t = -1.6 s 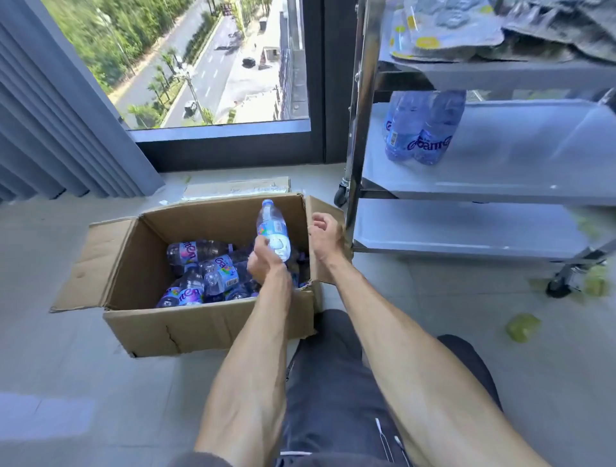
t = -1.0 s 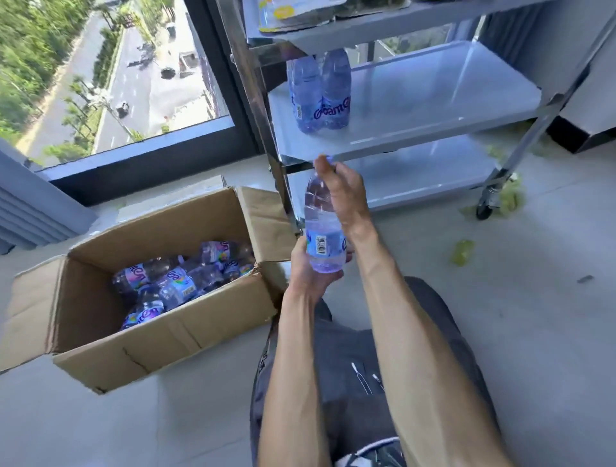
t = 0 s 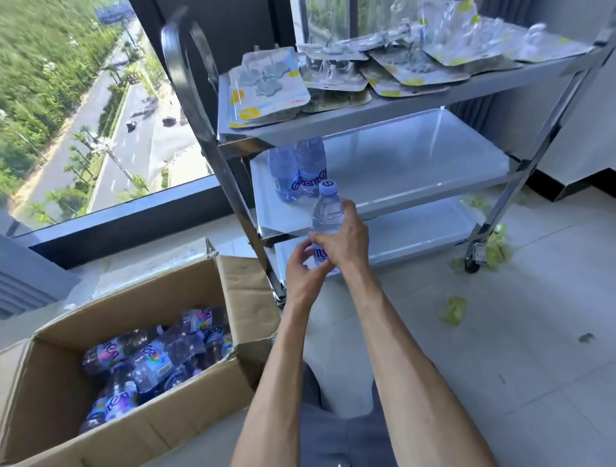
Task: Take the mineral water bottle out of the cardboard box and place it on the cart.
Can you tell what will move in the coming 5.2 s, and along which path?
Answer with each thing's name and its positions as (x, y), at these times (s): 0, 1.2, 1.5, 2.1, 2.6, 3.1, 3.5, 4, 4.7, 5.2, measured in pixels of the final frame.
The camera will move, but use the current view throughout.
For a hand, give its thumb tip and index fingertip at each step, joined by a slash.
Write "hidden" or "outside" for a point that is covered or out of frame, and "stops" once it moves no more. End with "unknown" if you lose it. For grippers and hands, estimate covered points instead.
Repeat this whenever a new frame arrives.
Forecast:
clear water bottle with blue label: (327, 221) (286, 182) stops
clear water bottle with blue label: (162, 359) (162, 359) (162, 359) (162, 359) (194, 355) (217, 304) (324, 278) (339, 269) (340, 215) (317, 175)
left hand: (333, 262)/(323, 246) (235, 266)/(243, 258) (195, 322)/(197, 315) (181, 356)/(166, 348) (188, 339)/(170, 357) (209, 310)/(215, 318) (295, 292)/(310, 298) (313, 283)/(319, 292) (303, 234)/(291, 231) (304, 193)/(279, 183)
right hand: (309, 234)/(333, 204) (302, 268)/(293, 255) (232, 292)/(220, 289) (211, 332)/(216, 325) (199, 316)/(194, 312) (251, 282)/(250, 277) (313, 248)/(321, 250) (328, 242)/(341, 244) (322, 238)/(338, 226) (305, 194)/(320, 175)

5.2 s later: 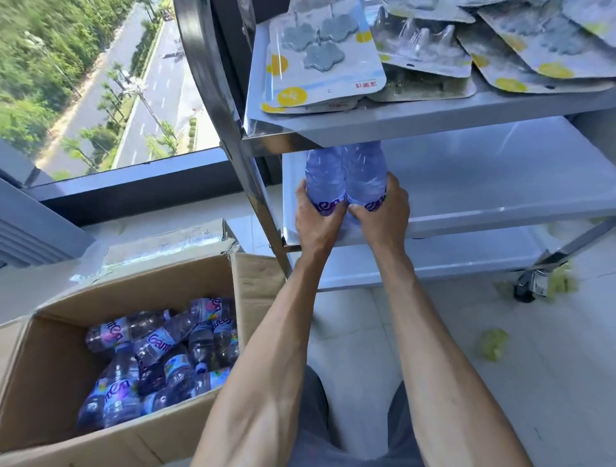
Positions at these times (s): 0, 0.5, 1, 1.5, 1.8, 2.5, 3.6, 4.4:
clear water bottle with blue label: (179, 371) (179, 371) (179, 371) (179, 371) (179, 371) (179, 371) (174, 365) (187, 360)
clear water bottle with blue label: hidden hidden hidden hidden hidden (221, 345) (224, 366) (204, 345)
left hand: (347, 200)/(315, 182) (344, 207)/(317, 190) (346, 205)/(317, 187) (306, 239)/(308, 226) (252, 263)/(259, 256) (208, 361)/(206, 361) (178, 353)/(172, 361) (169, 348)/(173, 360)
right hand: (348, 204)/(371, 181) (354, 199)/(381, 172) (360, 203)/(379, 177) (365, 258)/(365, 235) (327, 276)/(320, 261) (224, 358)/(237, 349) (206, 357)/(223, 358) (187, 327)/(194, 332)

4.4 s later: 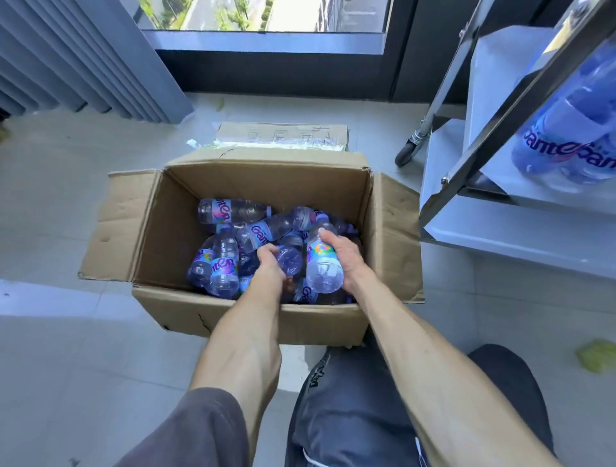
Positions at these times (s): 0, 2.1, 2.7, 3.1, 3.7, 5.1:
clear water bottle with blue label: (287, 261) (528, 352) (593, 168) (606, 135) (580, 130) (574, 123)
clear water bottle with blue label: (323, 256) (614, 400) outside outside outside outside
left hand: (284, 246)/(286, 259) (598, 377)/(563, 354) outside/(599, 166) outside/(601, 132) (607, 177)/(547, 169) (601, 171)/(544, 155)
right hand: (315, 234)/(317, 241) outside/(595, 364) outside outside outside (581, 161)/outside

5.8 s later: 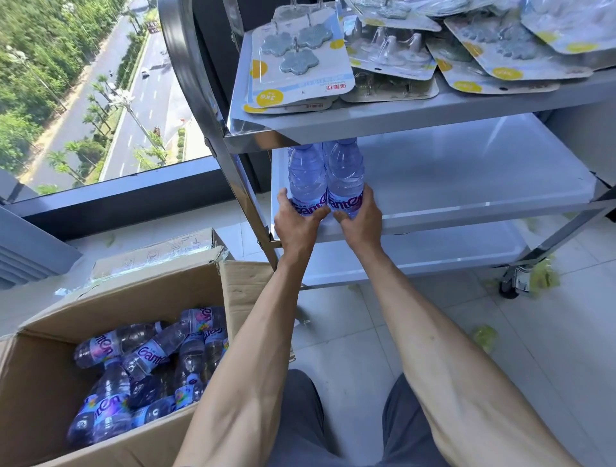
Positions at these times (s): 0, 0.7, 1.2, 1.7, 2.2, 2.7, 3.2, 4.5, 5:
clear water bottle with blue label: (191, 361) (191, 361) (191, 361) (191, 361) (191, 361) (188, 365) (206, 365) (292, 367) (300, 388)
clear water bottle with blue label: hidden hidden hidden (237, 342) (237, 342) (232, 351) (223, 357) (359, 327) (374, 341)
left hand: (330, 205)/(295, 190) (307, 226)/(295, 204) (188, 317)/(194, 307) (173, 360)/(176, 360) (190, 348)/(175, 359) (189, 340)/(182, 355) (196, 354)/(201, 367) (275, 369)/(306, 366) (298, 355)/(322, 348)
right hand: (332, 211)/(357, 185) (346, 232)/(366, 204) (246, 294)/(240, 287) (217, 352)/(234, 345) (214, 348)/(239, 345) (206, 367)/(236, 353) (203, 348)/(209, 353) (358, 393)/(333, 357) (383, 402)/(352, 366)

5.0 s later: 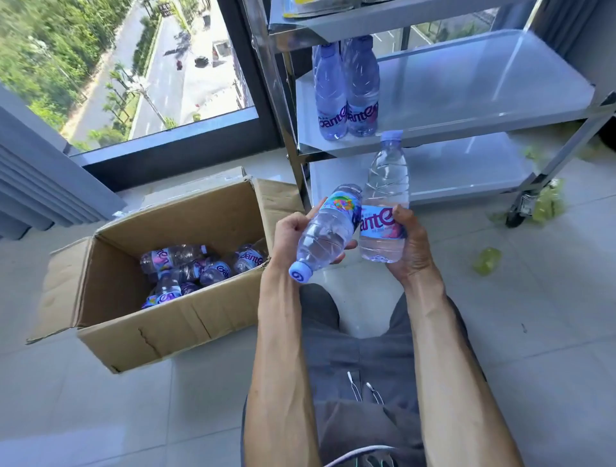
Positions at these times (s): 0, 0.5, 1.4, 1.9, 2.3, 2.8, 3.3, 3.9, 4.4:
clear water bottle with blue label: (327, 231) (336, 235) (313, 227) (328, 213) (358, 165) (420, 66) (409, 67) hidden hidden
clear water bottle with blue label: (385, 200) (387, 230) (375, 222) (381, 220) (405, 188) (451, 95) (438, 95) (398, 94) (393, 92)
left hand: (327, 198)/(345, 188) (314, 208)/(327, 217) (302, 212)/(325, 215) (334, 198)/(339, 206) (368, 164)/(354, 164) (427, 86)/(416, 57) (412, 87)/(391, 74) (331, 93)/(307, 101) (341, 94)/(319, 95)
right hand: (390, 207)/(368, 202) (384, 222)/(368, 222) (374, 222)/(362, 214) (380, 202)/(368, 211) (393, 174)/(406, 170) (445, 87)/(462, 76) (428, 90)/(455, 71) (383, 91)/(407, 73) (378, 82)/(399, 67)

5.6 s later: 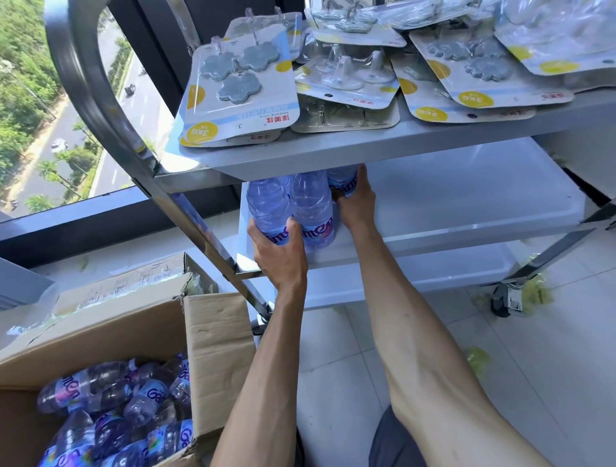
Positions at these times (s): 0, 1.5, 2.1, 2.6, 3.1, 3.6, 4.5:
clear water bottle with blue label: (269, 209) (269, 223) stops
clear water bottle with blue label: (343, 180) hidden hidden hidden hidden (339, 201) (339, 201)
clear water bottle with blue label: (182, 378) (182, 378) (180, 374) (200, 374) (141, 371) (228, 449) outside
left hand: (288, 217)/(262, 215) (120, 361)/(126, 353) (155, 391)/(140, 382) (162, 384)/(147, 384) (119, 352)/(127, 347) (188, 369)/(194, 375) outside/(356, 426)
right hand: (330, 187)/(357, 160) (162, 347)/(150, 336) (180, 371)/(202, 369) (185, 375)/(207, 372) (131, 389)/(152, 357) outside/(248, 412) (397, 409)/(405, 390)

